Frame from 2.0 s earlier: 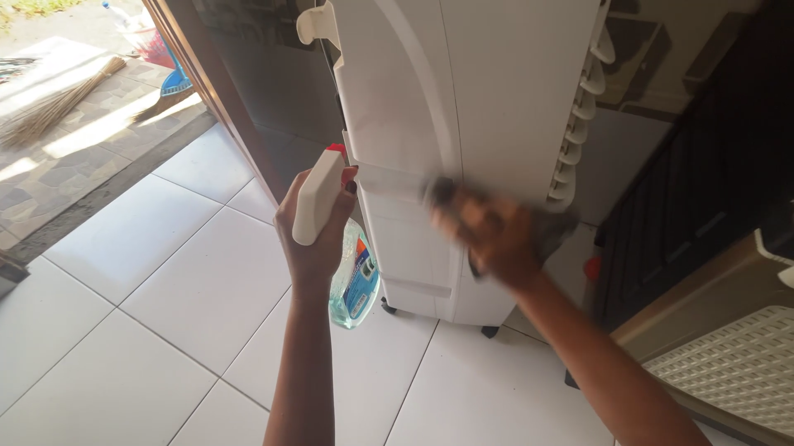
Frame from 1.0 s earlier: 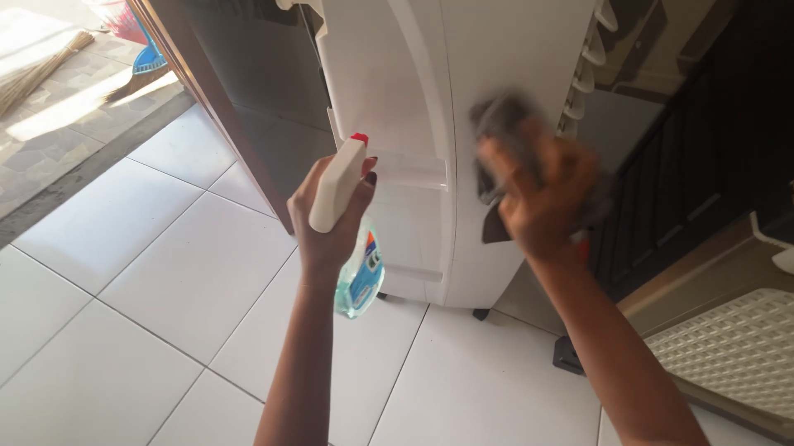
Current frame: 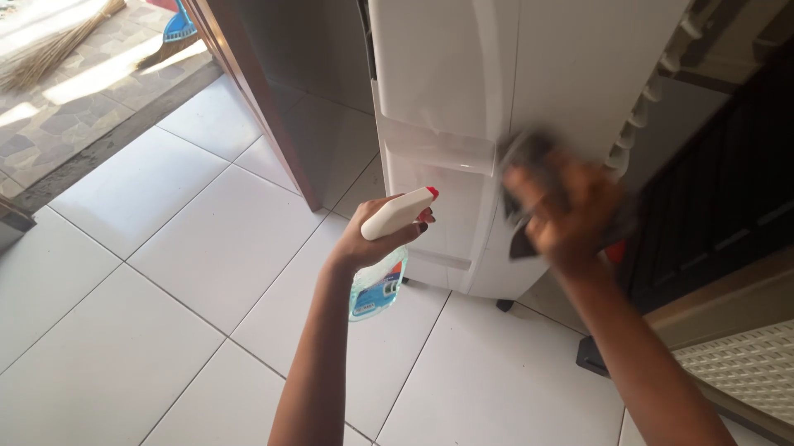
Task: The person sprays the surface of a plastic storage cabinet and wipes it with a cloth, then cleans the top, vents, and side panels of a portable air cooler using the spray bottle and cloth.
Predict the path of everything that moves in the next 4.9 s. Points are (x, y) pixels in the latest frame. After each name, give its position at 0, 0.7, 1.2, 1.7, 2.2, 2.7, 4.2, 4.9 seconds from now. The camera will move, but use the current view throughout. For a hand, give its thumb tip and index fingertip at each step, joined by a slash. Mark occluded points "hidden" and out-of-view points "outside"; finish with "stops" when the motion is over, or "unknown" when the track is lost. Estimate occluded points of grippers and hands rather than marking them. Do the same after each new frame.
spray bottle with white head and red nozzle: (386, 255) (378, 232) (360, 244) (402, 252) (437, 263) (425, 244) (379, 240) (370, 258)
dark gray cloth: (555, 192) (492, 227) (468, 220) (565, 199) (577, 217) (552, 241) (514, 267) (478, 246)
left hand: (420, 232)/(427, 214) (403, 208)/(402, 183) (386, 210)/(383, 184) (446, 229)/(448, 201) (479, 232)/(485, 220) (460, 222)/(464, 200) (398, 217)/(393, 187) (402, 230)/(393, 204)
right hand: (536, 195)/(518, 179) (462, 233)/(442, 220) (423, 229)/(410, 217) (534, 202)/(515, 197) (553, 218)/(539, 211) (512, 239)/(498, 235) (480, 281)/(462, 274) (444, 247)/(427, 238)

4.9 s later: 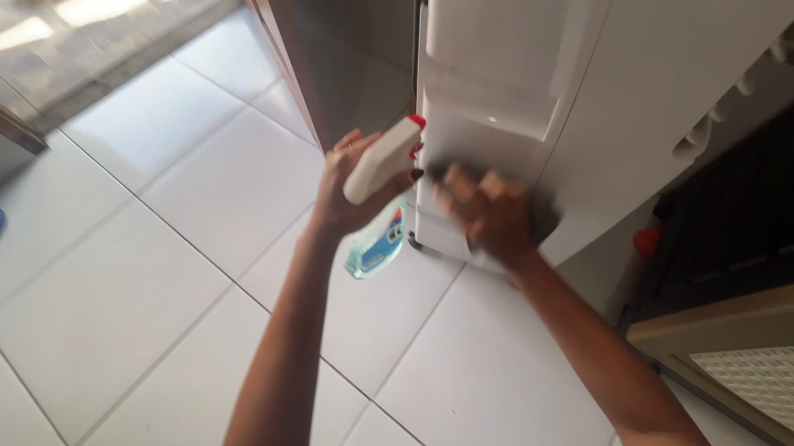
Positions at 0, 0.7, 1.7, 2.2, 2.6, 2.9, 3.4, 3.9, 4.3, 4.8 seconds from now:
spray bottle with white head and red nozzle: (378, 204) (350, 208) (411, 203) (417, 193) (418, 183) (423, 163) (409, 164) (384, 163) (414, 178) (395, 171)
dark gray cloth: (496, 207) (446, 223) (554, 253) (633, 152) (583, 169) outside outside outside (562, 1) (629, 119)
left hand: (419, 177)/(411, 147) (395, 187)/(384, 154) (455, 180)/(447, 146) (454, 160)/(454, 126) (449, 134)/(450, 103) (456, 121)/(452, 94) (439, 96)/(434, 72) (415, 83)/(404, 55) (448, 104)/(443, 75) (429, 107)/(423, 74)
right hand: (460, 204)/(442, 191) (407, 229)/(405, 218) (519, 267)/(513, 261) (572, 182)/(590, 149) (547, 171)/(528, 157) outside outside outside (455, 66)/(458, 52) (570, 116)/(544, 103)

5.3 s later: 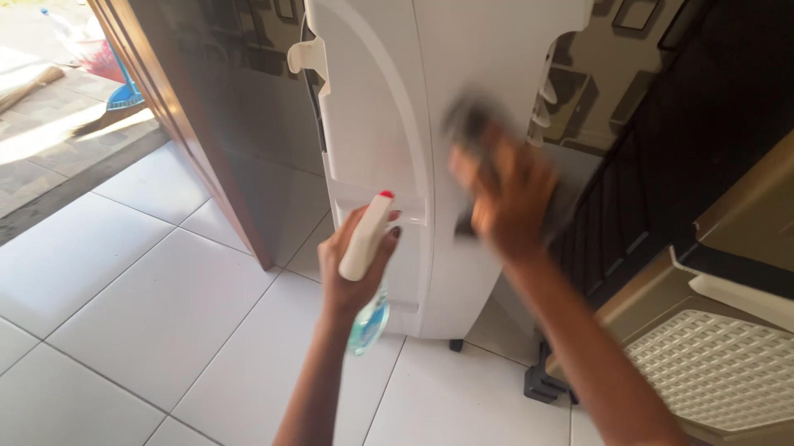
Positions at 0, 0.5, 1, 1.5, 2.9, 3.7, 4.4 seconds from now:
spray bottle with white head and red nozzle: (368, 278) (412, 272) (363, 268) (368, 267) (342, 271) (350, 286) (342, 285)
dark gray cloth: (499, 161) (491, 284) (473, 219) (519, 104) (468, 227) (463, 321) (465, 325)
left hand: (394, 234)/(387, 205) (435, 227)/(427, 198) (375, 222)/(366, 196) (388, 224)/(379, 201) (356, 219)/(347, 198) (358, 240)/(343, 219) (351, 243)/(339, 222)
right hand: (484, 178)/(460, 155) (470, 287)/(447, 279) (459, 218)/(429, 198) (509, 116)/(481, 86) (441, 235)/(429, 231) (441, 337)/(421, 336) (444, 350)/(432, 346)

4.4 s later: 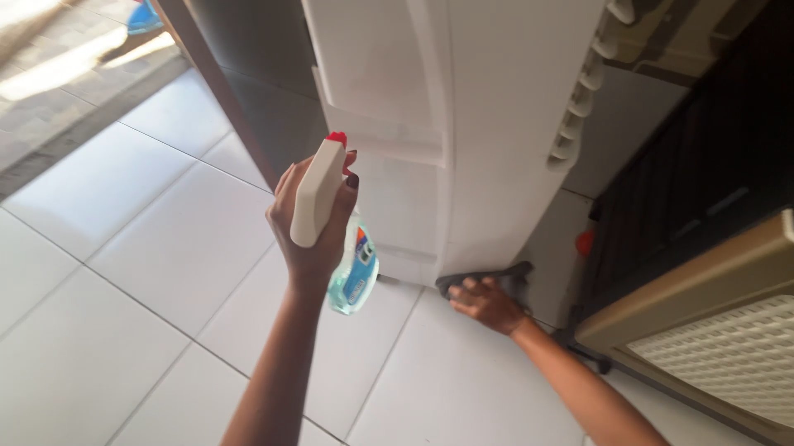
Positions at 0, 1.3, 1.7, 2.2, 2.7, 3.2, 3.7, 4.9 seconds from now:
spray bottle with white head and red nozzle: (341, 232) (304, 234) (311, 211) (233, 78) (160, 51) outside outside outside
dark gray cloth: (488, 282) (474, 258) (503, 97) outside outside outside outside outside
left hand: (352, 186)/(340, 160) (303, 180)/(288, 155) (313, 167)/(294, 140) (267, 41)/outside outside outside outside outside
right hand: (463, 306)/(450, 301) (446, 278)/(431, 276) (472, 137)/(461, 105) outside outside outside outside outside

